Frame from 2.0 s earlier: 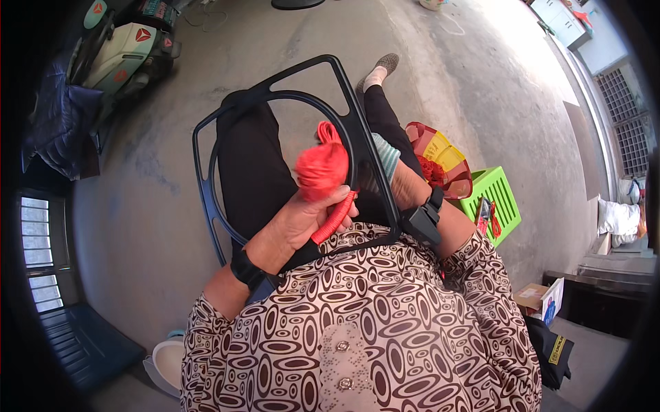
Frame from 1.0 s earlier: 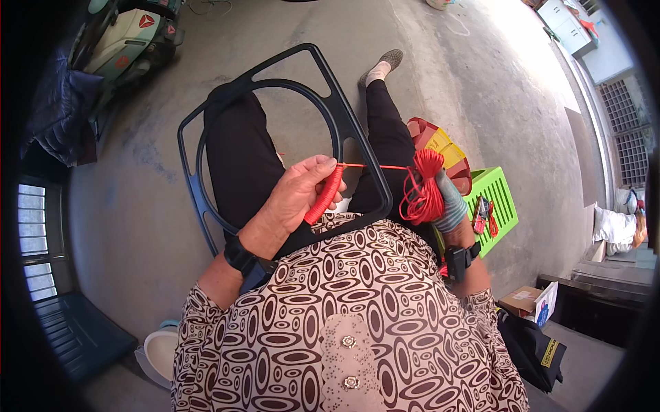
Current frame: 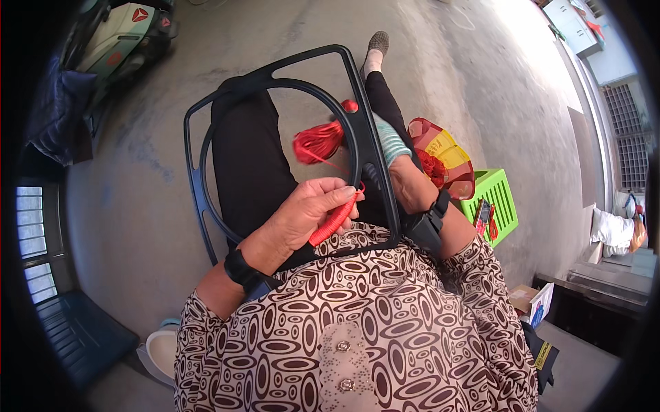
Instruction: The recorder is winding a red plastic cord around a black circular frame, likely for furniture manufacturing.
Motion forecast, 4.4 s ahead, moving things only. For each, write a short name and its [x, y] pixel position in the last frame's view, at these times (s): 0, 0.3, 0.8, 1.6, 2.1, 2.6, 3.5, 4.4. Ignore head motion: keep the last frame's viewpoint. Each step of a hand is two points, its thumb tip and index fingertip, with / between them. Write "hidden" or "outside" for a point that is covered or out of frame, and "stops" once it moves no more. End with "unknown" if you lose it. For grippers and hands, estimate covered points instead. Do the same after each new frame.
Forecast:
black plastic frame with circular ring: [287, 157] [281, 161] [272, 165] [274, 166] [274, 164] [291, 163] [272, 163] [293, 163]
bundle of red plastic cord: [322, 139] [366, 169] [354, 202] [434, 209] [452, 174] [334, 161] [401, 190] [362, 120]
left hand: [349, 187]/[357, 197] [343, 184]/[351, 191] [333, 176]/[336, 184] [328, 171]/[332, 181] [330, 171]/[335, 183] [344, 182]/[354, 191] [331, 172]/[335, 185] [346, 180]/[349, 191]
right hand: [350, 116]/[343, 117] [375, 115]/[321, 125] [356, 198]/[347, 190] [431, 205]/[419, 182] [463, 142]/[451, 142] [351, 119]/[325, 128] [420, 154]/[391, 164] [375, 103]/[375, 101]

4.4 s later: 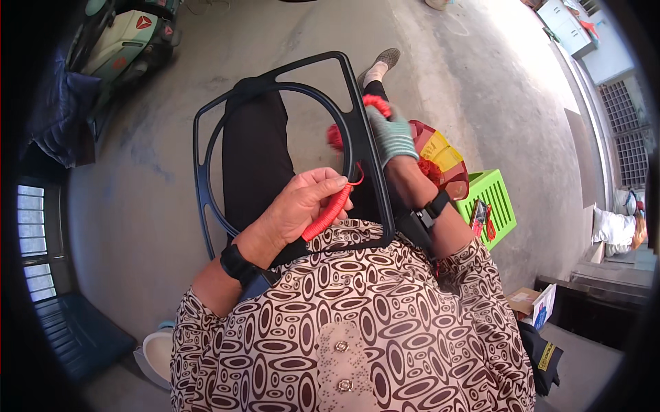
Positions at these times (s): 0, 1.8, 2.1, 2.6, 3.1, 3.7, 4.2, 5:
black plastic frame with circular ring: [289, 160] [270, 162] [269, 162] [266, 161] [258, 161] [229, 178] [228, 199] [241, 203]
bundle of red plastic cord: [356, 122] [419, 201] [421, 175] [472, 162] [446, 169] [353, 173] [346, 186] [343, 146]
left hand: [339, 176]/[343, 187] [328, 170]/[338, 182] [324, 168]/[342, 178] [321, 165]/[332, 178] [301, 166]/[314, 178] [265, 193]/[279, 198] [287, 223]/[299, 230] [308, 218]/[319, 230]
right hand: [368, 105]/[368, 103] [419, 185]/[401, 173] [448, 141]/[422, 142] [501, 169]/[484, 160] [452, 156]/[459, 142] [355, 157]/[355, 149] [341, 181]/[343, 169] [340, 142]/[343, 135]

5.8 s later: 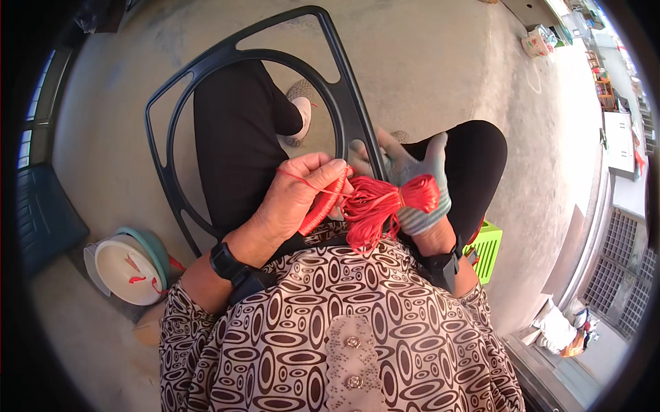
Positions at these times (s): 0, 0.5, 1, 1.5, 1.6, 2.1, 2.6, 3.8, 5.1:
black plastic frame with circular ring: [266, 134] [259, 138] [258, 143] [261, 143] [263, 139] [261, 141] [274, 136] [288, 134] [277, 137]
bundle of red plastic cord: [384, 204] [333, 219] [333, 207] [342, 198] [348, 191] [346, 196] [401, 161] [371, 175] [512, 193]
left hand: [336, 159]/[345, 173] [322, 155]/[332, 165] [330, 158]/[339, 164] [333, 156]/[340, 165] [332, 158]/[339, 162] [326, 155]/[336, 161] [339, 151]/[346, 160] [359, 171]/[370, 172] [338, 152]/[347, 163]
right hand: [448, 133]/[366, 129] [359, 252]/[343, 188] [350, 220]/[373, 153] [339, 199]/[375, 138] [344, 184]/[358, 154] [374, 164]/[349, 159] [427, 139]/[414, 141] [383, 103]/[335, 119] [534, 168]/[512, 156]

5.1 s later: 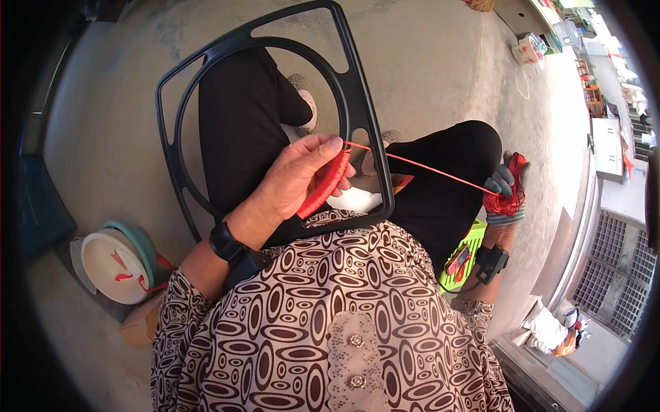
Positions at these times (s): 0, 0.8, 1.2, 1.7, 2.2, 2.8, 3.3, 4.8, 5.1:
black plastic frame with circular ring: [270, 122] [282, 122] [270, 121] [272, 120] [268, 120] [268, 116] [282, 122] stops
bundle of red plastic cord: [507, 187] [385, 151] [361, 182] [364, 186] [377, 177] [468, 163] [344, 162] [414, 117] [358, 153]
left hand: [332, 139]/[341, 151] [351, 158]/[358, 162] [339, 149]/[350, 149] [340, 151]/[347, 158] [334, 142]/[342, 151] [333, 138]/[338, 149] [344, 156]/[357, 156] [350, 150]/[353, 161] [352, 157]/[362, 165]
right hand: [529, 163]/[507, 150] [401, 96]/[338, 102] [363, 186]/[362, 174] [368, 187]/[353, 170] [383, 167]/[371, 153] [488, 143]/[467, 138] [374, 98]/[330, 108] [412, 115]/[420, 104] [383, 87]/[331, 100]

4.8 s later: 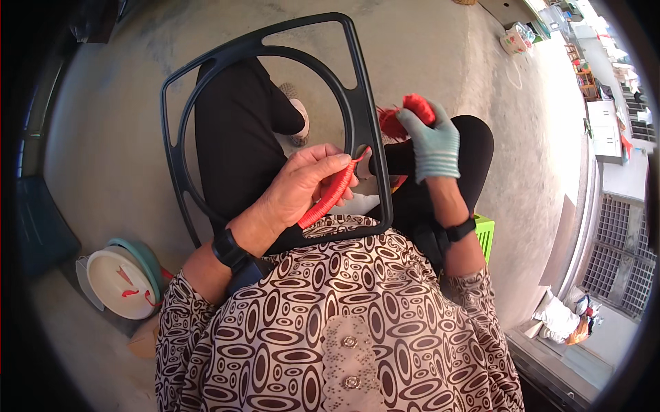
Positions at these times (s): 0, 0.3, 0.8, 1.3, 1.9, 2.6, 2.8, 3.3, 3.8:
black plastic frame with circular ring: [273, 130] [277, 131] [263, 133] [263, 130] [279, 133] [263, 131] stops
bundle of red plastic cord: [405, 116] [350, 157] [358, 189] [415, 196] [334, 112] [366, 211] [364, 196] [437, 189] [490, 169]
right hand: [402, 115]/[410, 103] [370, 89]/[320, 107] [353, 171]/[352, 157] [411, 186]/[408, 180] [366, 97]/[359, 95] [347, 194]/[352, 183] [373, 158]/[343, 162] [466, 147]/[435, 155] [517, 150]/[497, 141]

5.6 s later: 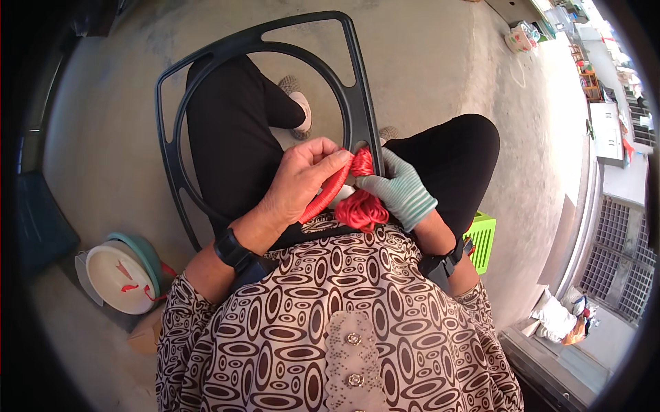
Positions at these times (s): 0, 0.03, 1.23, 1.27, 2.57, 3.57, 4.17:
black plastic frame with circular ring: [267, 127] [267, 127] [281, 122] [278, 123] [264, 123] [280, 124] [265, 123]
bundle of red plastic cord: [361, 194] [360, 190] [354, 171] [362, 171] [452, 166] [316, 118] [350, 197]
right hand: [361, 178]/[358, 163] [362, 177]/[363, 163] [366, 93]/[326, 103] [374, 90]/[327, 102] [476, 152]/[451, 146] [357, 102]/[347, 99] [356, 194]/[345, 163]

